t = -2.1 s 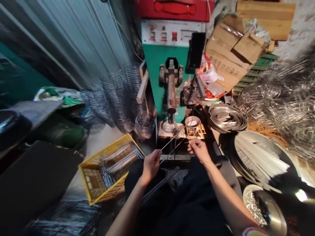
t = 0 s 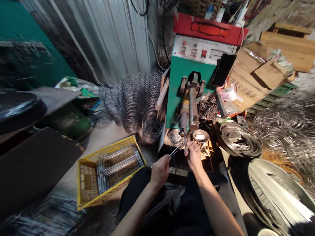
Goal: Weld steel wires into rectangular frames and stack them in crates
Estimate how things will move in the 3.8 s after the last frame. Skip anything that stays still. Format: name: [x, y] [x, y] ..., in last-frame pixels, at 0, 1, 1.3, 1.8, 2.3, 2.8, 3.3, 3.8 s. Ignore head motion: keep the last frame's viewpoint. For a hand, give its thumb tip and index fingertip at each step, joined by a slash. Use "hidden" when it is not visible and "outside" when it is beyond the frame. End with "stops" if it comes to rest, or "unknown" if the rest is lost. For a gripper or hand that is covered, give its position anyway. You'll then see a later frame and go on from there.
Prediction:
rectangular steel wire frame: [185, 142] [186, 144] [187, 140] [189, 144] [158, 162] [108, 171] [114, 166] hidden
left hand: [169, 159]/[172, 159] [171, 154]/[172, 159] [173, 149]/[175, 153] [173, 148]/[173, 153] [142, 173]/[144, 173] [74, 179]/[80, 177] [108, 173]/[106, 173] [136, 227]/[133, 235]
right hand: [187, 142]/[188, 147] [189, 141]/[191, 147] [191, 138]/[193, 144] [195, 144]/[196, 150] [188, 199]/[187, 197] [181, 206]/[180, 199] [181, 200]/[180, 195] [189, 189]/[188, 185]

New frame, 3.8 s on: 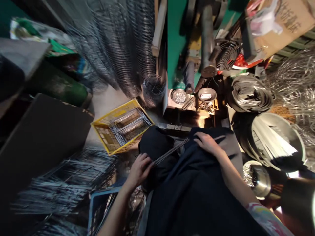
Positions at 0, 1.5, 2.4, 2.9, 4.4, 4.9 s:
rectangular steel wire frame: [170, 152] [173, 138] [193, 147] [206, 153] [211, 142] [212, 142]
straight steel wire rod: hidden hidden hidden [269, 145] [249, 132] [220, 137]
left hand: [153, 163]/[152, 167] [160, 137]/[154, 141] unknown

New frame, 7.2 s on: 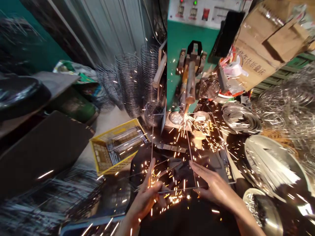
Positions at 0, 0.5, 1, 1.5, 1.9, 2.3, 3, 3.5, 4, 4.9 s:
rectangular steel wire frame: [189, 151] [189, 149] [189, 149] [188, 148] [187, 154] [189, 153] [190, 150] [187, 131] [182, 98] [181, 96]
straight steel wire rod: [190, 151] [189, 149] [189, 149] [188, 148] [187, 154] [189, 153] [190, 150] [188, 133] [182, 98] [180, 96]
left hand: [161, 181]/[153, 163] [160, 178]/[153, 161] [163, 177]/[155, 160] [164, 174]/[156, 159] [157, 184]/[149, 164] [158, 183]/[152, 164] [160, 179]/[153, 161] [163, 158]/[155, 141] [163, 113]/[157, 105] [161, 111]/[155, 103]
right hand: [200, 188]/[190, 163] [196, 187]/[188, 164] [196, 186]/[188, 164] [193, 187]/[186, 164] [195, 194]/[187, 168] [198, 193]/[189, 169] [200, 189]/[190, 165] [193, 162]/[189, 145] [191, 115]/[192, 106] [208, 105]/[206, 109]

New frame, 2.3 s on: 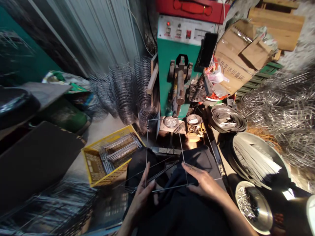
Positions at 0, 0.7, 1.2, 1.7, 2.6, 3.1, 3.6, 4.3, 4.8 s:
rectangular steel wire frame: [182, 151] [183, 148] [179, 130] [174, 102] [173, 100] [179, 154] [179, 141] [179, 134] [177, 130]
straight steel wire rod: [182, 151] [183, 148] [180, 132] [174, 102] [172, 100] [179, 156] [181, 146] hidden hidden
left hand: [155, 179]/[148, 164] [156, 176]/[149, 161] [158, 156]/[150, 143] [157, 116]/[151, 110] [155, 115]/[149, 108] [138, 127]/[147, 129] [163, 130]/[162, 131] [169, 133]/[168, 137] [164, 132]/[163, 137]
right hand: [192, 186]/[182, 165] [194, 183]/[183, 161] [186, 159]/[182, 143] [182, 117]/[183, 109] [196, 107]/[195, 111] [215, 167]/[211, 170] [242, 192]/[246, 199] unknown

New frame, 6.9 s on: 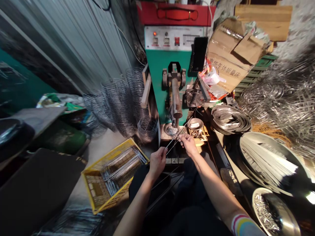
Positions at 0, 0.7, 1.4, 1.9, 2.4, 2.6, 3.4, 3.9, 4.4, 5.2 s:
rectangular steel wire frame: [180, 136] [177, 132] [178, 133] [180, 127] [180, 134] [180, 131] [177, 139] [183, 139] [180, 138] [167, 151]
small steel pin: [180, 137] [179, 131] [178, 130] hidden hidden hidden hidden hidden hidden hidden
left hand: [166, 149]/[168, 154] [165, 146]/[167, 152] [165, 145]/[166, 150] [168, 138]/[169, 144] [167, 138]/[169, 142] [167, 138]/[168, 143] [161, 139]/[162, 145] [169, 138]/[167, 144] [166, 136]/[163, 143] [151, 158]/[151, 161]
right hand: [179, 134]/[180, 140] [178, 131]/[180, 136] [177, 129]/[179, 135] [181, 125]/[183, 131] [190, 139]/[193, 146] [200, 156]/[200, 159] [205, 154]/[204, 156] [213, 154]/[212, 156] stops

